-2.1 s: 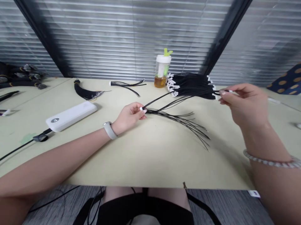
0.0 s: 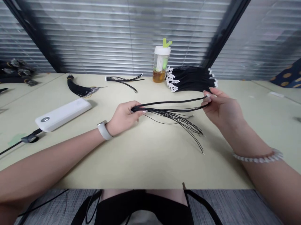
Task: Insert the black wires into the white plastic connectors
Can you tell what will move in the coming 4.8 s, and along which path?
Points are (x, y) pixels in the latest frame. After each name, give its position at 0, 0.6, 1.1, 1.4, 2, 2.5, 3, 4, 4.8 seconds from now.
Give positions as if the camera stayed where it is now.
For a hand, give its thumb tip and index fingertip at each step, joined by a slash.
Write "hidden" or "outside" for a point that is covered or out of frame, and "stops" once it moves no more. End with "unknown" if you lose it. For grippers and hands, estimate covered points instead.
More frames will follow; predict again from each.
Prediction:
black wire harness with white connectors: (170, 112) (174, 117) (172, 118) (170, 113) (173, 109) (135, 124) (159, 105) (174, 114) (164, 137)
left hand: (144, 112)/(143, 114) (141, 120)/(149, 112) (144, 119)/(145, 119) (147, 117)/(146, 119) (148, 114)/(144, 118) (136, 102)/(137, 107) (138, 106)/(140, 111) (144, 105)/(139, 118) (153, 109)/(150, 122)
right hand: (207, 98)/(213, 91) (206, 99)/(213, 89) (210, 96)/(217, 87) (209, 95)/(216, 88) (252, 85)/(280, 67) unknown

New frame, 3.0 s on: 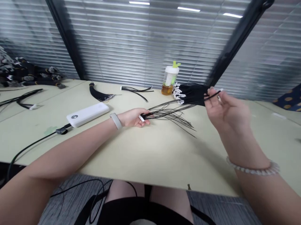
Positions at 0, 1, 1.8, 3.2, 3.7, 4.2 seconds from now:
black wire harness with white connectors: (169, 113) (182, 122) (172, 141) (172, 139) (173, 135) (172, 140)
left hand: (151, 112)/(151, 117) (156, 112)/(151, 123) (164, 116)/(160, 127) (161, 115)/(159, 129) stops
right hand: (221, 95)/(226, 92) (224, 93)/(215, 101) (164, 120)/(165, 125) (185, 127)/(187, 131) (193, 113)/(201, 94) (179, 124)/(181, 129)

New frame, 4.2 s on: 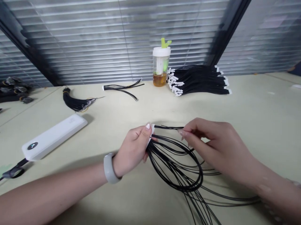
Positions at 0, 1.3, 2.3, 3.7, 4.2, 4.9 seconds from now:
black wire harness with white connectors: (175, 162) (176, 169) (178, 176) (178, 170) (177, 166) (181, 175)
left hand: (151, 124)/(154, 143) (160, 131)/(158, 150) (165, 136)/(158, 154) (160, 129)/(155, 146) (153, 126)/(154, 140) (161, 130)/(155, 149)
right hand: (183, 135)/(187, 141) (175, 139)/(174, 142) (176, 145)/(177, 150) (184, 130)/(187, 135) (185, 148)/(204, 151) (164, 149)/(170, 159)

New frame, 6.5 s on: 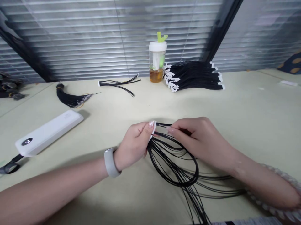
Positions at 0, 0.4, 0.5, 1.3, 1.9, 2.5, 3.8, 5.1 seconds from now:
black wire harness with white connectors: (173, 161) (175, 163) (175, 164) (175, 164) (176, 165) (175, 167) (170, 159) (174, 166)
left hand: (156, 122)/(156, 139) (159, 124)/(158, 141) (159, 124)/(159, 141) (160, 125)/(157, 143) (160, 127)/(158, 143) (160, 128)/(158, 145) (154, 120)/(154, 137) (157, 123)/(155, 139)
right hand: (170, 130)/(177, 142) (169, 131)/(178, 143) (170, 131)/(180, 144) (170, 132)/(181, 146) (170, 130)/(181, 143) (167, 132)/(179, 144) (179, 153)/(198, 167) (169, 149)/(175, 158)

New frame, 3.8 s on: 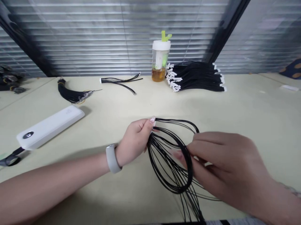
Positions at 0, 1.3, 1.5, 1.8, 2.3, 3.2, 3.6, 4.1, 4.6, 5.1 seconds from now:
black wire harness with white connectors: (170, 157) (174, 164) (175, 165) (175, 161) (174, 158) (173, 162) (174, 163) (173, 166) (172, 168) (174, 170)
left hand: (156, 119)/(154, 135) (158, 122)/(156, 138) (159, 122)/(157, 139) (158, 120)/(156, 137) (156, 119)/(155, 136) (158, 122)/(155, 140) (161, 123)/(157, 141) (163, 125)/(157, 143) (163, 127)/(159, 144) (165, 129)/(159, 146)
right hand: (180, 152)/(198, 166) (170, 148)/(176, 157) (171, 149)/(177, 156) (184, 142)/(190, 150) (252, 88)/(257, 65) (175, 130)/(173, 133) (174, 131)/(173, 136) (170, 132)/(171, 138) (169, 133)/(170, 139) (168, 134)/(174, 144)

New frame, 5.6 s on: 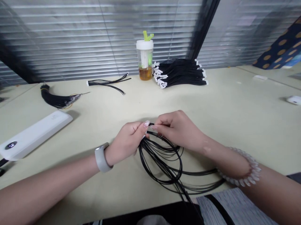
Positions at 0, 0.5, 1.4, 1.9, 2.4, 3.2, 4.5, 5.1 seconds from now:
black wire harness with white connectors: (162, 159) (161, 152) (161, 153) (162, 152) (162, 153) (162, 154) (161, 150) (161, 150)
left hand: (150, 124)/(146, 139) (146, 117)/(145, 134) (146, 118)/(143, 135) (146, 117)/(143, 135) (146, 117)/(144, 132) (146, 117)/(143, 134) (146, 118)/(146, 134) (145, 117)/(146, 134)
right hand: (153, 126)/(160, 135) (162, 129)/(174, 127) (151, 137)/(154, 147) (151, 139)/(152, 137) (158, 138)/(163, 139) (154, 138)/(162, 149) (204, 79)/(203, 64) (166, 118)/(174, 127)

